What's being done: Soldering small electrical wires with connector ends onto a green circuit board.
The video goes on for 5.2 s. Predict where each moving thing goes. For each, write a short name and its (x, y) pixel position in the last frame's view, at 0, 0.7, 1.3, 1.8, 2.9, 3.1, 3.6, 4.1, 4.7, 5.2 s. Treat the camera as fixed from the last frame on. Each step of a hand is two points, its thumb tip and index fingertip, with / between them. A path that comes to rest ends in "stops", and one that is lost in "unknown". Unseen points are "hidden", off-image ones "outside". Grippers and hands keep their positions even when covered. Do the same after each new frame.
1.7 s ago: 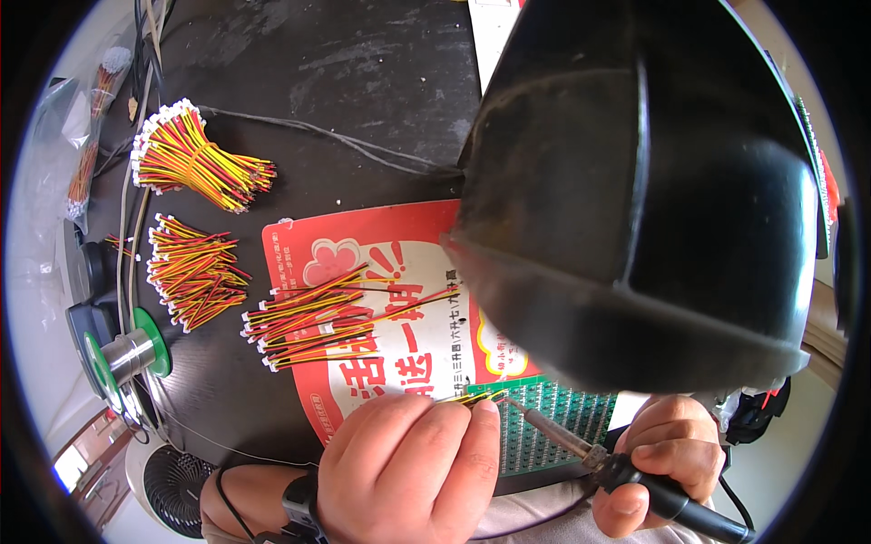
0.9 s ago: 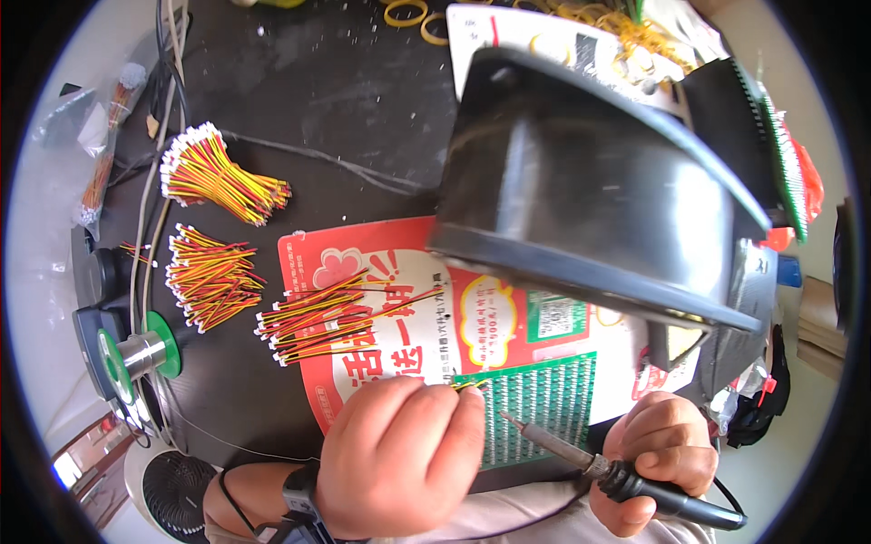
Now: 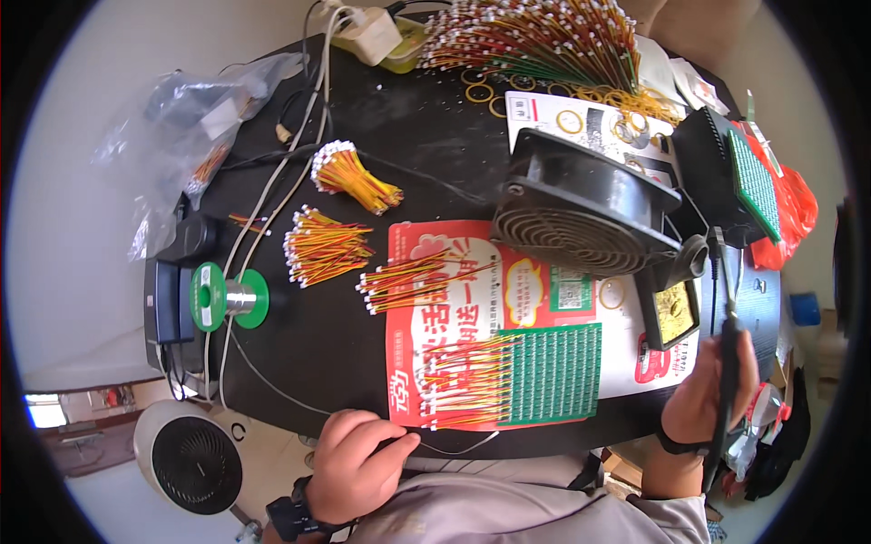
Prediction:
black-handled soldering iron: (729, 347) (672, 367) (664, 370) (661, 369) (705, 338) (704, 331) (717, 389) (690, 366) (680, 374) (650, 354)
thin silver solder wire strand: (327, 413) (369, 385) (369, 365) (367, 365) (363, 428) (349, 437) (343, 425) (330, 396) stops
red-yellow wire with white connector: hidden hidden hidden hidden hidden hidden hidden hidden (471, 271) (457, 292)
left hand: (408, 447)/(414, 439) (475, 460)/(525, 443) (504, 415)/(517, 404) (511, 406)/(525, 391) (483, 477)/(484, 477) (449, 488)/(452, 486) (428, 506)/(434, 485) (425, 312)/(436, 289) (446, 287)/(474, 256) (454, 310)/(468, 295)
right hand: (703, 355)/(736, 327) (709, 355)/(676, 349) (704, 355)/(667, 351) (699, 357)/(664, 349) (685, 339)/(713, 308) (690, 338)/(712, 307) (671, 395)/(698, 381) (622, 380)/(666, 367) (614, 404)/(653, 378) (575, 375)/(622, 343)

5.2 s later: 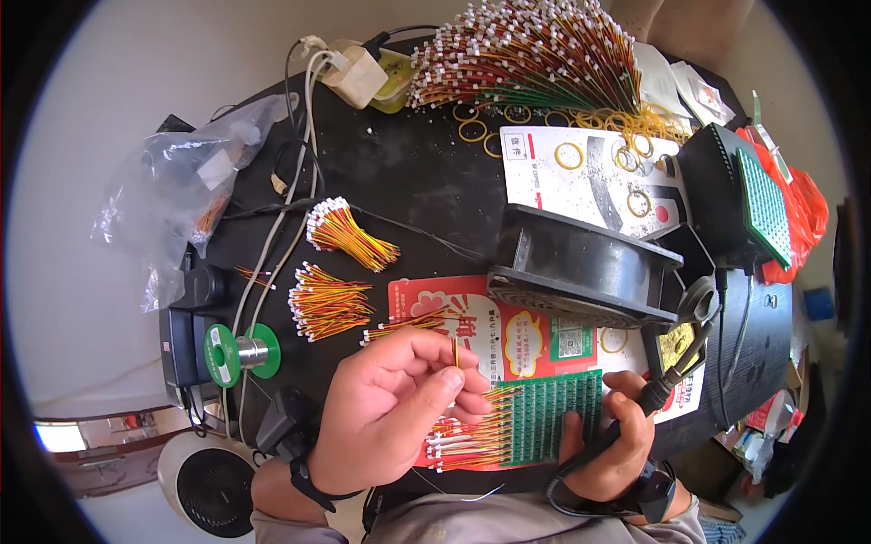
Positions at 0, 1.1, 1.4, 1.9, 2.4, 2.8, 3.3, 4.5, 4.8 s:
black-handled soldering iron: (652, 398) (632, 453) (604, 452) (596, 450) (594, 449) (592, 447) (607, 452) stops
red-yellow wire with white connector: (456, 359) (505, 401) (496, 405) stops
left hand: (453, 376)/(467, 360) (487, 433)/(508, 415) stops
right hand: (578, 417)/(621, 394) (625, 488)/(657, 429) (587, 476)/(625, 434) (579, 467)/(619, 431) (578, 461)/(618, 430) (577, 463)/(617, 432) (602, 473)/(631, 433) (585, 458)/(619, 430) (592, 464)/(625, 434)

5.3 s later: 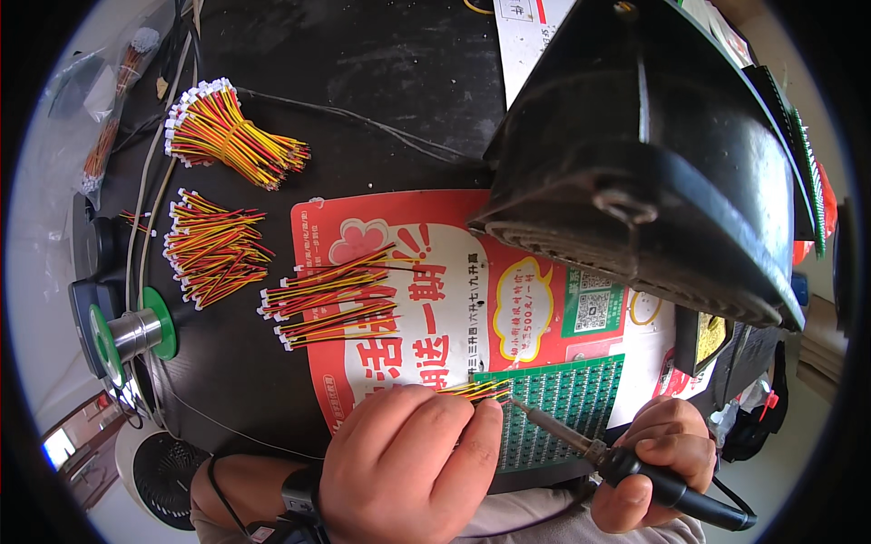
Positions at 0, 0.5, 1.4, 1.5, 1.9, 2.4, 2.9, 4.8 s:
black-handled soldering iron: (621, 466) (627, 474) (642, 465) (642, 466) (643, 467) (640, 466) (634, 467) (619, 472)
red-yellow wire with white connector: (472, 394) (476, 396) (442, 403) stops
red-yellow wire with white connector: hidden (342, 340) (325, 341) (325, 342) (343, 430) (423, 467) (492, 448) (479, 398)
left hand: (464, 420)/(490, 403) (466, 420)/(492, 403) (292, 359)/(292, 339) (289, 359)/(291, 335) (307, 416)/(323, 403) (418, 470)/(443, 463) (457, 446)/(494, 438) (461, 428)/(487, 406)
right hand: (612, 492)/(649, 442) (620, 499)/(653, 446) (648, 488)/(665, 440) (647, 487)/(665, 439) (647, 489)/(665, 440) (642, 487)/(664, 441) (630, 489)/(660, 439) (606, 498)/(644, 446)

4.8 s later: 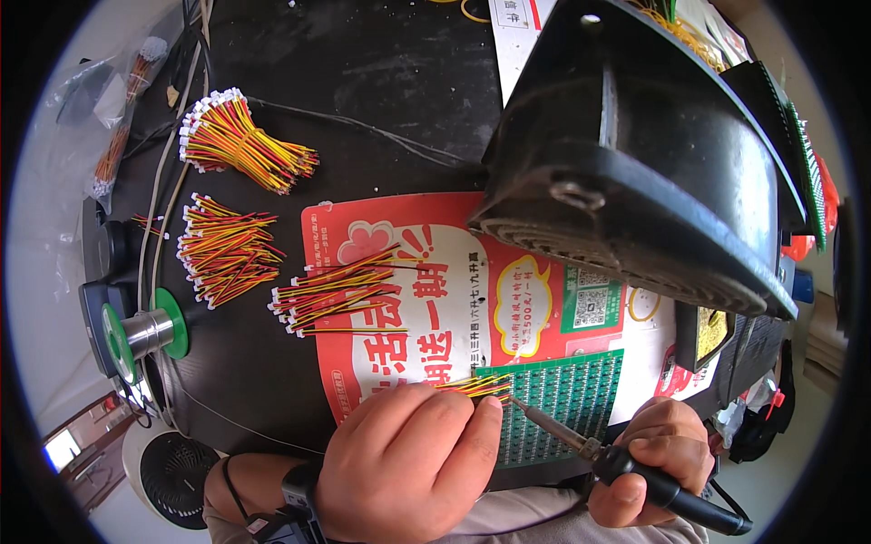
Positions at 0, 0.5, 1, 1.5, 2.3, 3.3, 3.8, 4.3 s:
left hand: (461, 423)/(486, 400) (464, 425)/(486, 401) (468, 426)/(487, 413) (463, 398)/(466, 389) (461, 390)/(465, 382) (482, 411)/(485, 394) (477, 423)/(498, 414) (476, 413)/(485, 405)
right hand: (601, 490)/(641, 439) (624, 489)/(653, 439) (617, 491)/(646, 444) (620, 495)/(650, 443) (606, 492)/(645, 438) (621, 496)/(649, 443) (607, 504)/(632, 449) (621, 498)/(650, 445)

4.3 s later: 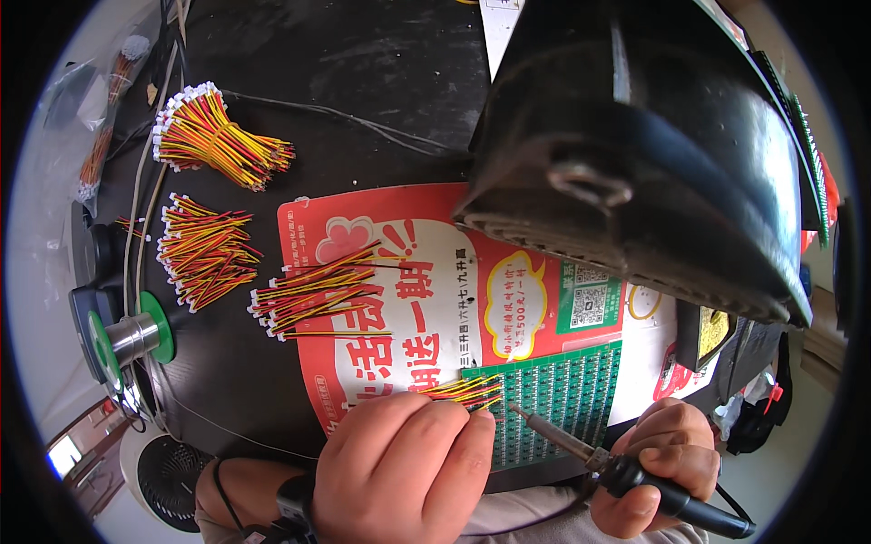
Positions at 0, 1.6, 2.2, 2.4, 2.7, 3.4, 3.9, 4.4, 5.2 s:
black-handled soldering iron: (622, 475) (615, 474) (608, 471) (628, 477) (639, 476) (643, 471) (643, 468) (643, 473) (630, 466)
red-yellow wire with white connector: (475, 405) (470, 404) (476, 403) (478, 402) (445, 383) stops
red-yellow wire with white connector: (335, 335) (335, 335) (335, 335) (335, 335) (335, 335) (327, 333) (507, 473) (465, 492) (467, 394)
left hand: (467, 417)/(477, 409) (445, 393)/(450, 384) unknown
right hand: (620, 506)/(650, 449) (603, 508)/(628, 454) (603, 508)/(622, 452) (619, 519)/(640, 457) (641, 512)/(654, 454) (650, 501)/(671, 442) (650, 506)/(671, 447) (645, 504)/(670, 445) (627, 498)/(656, 442)

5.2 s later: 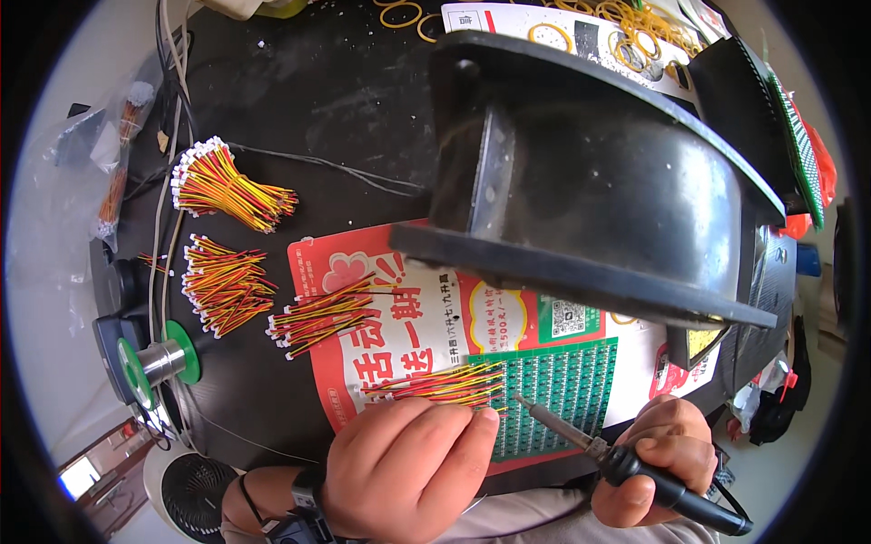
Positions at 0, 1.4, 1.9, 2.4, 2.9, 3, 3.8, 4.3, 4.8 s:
red-yellow wire with white connector: (470, 403) (469, 397) (474, 402) (470, 403) (473, 402) (474, 402) (477, 400) (434, 406) (434, 406)
left hand: (468, 422)/(487, 409) (453, 405)/(464, 390) (456, 395)/(462, 386) (466, 401)/(470, 390) (461, 400)/(464, 388) (458, 395)/(462, 383) (477, 411)/(488, 391) (348, 404)/(349, 397) (300, 366)/(291, 354)
right hand: (614, 495)/(648, 441) (595, 498)/(627, 445) (600, 496)/(641, 446) (603, 503)/(632, 448) (603, 500)/(631, 448) (600, 498)/(629, 447) (618, 502)/(649, 453) (634, 492)/(655, 445) (630, 486)/(650, 439)

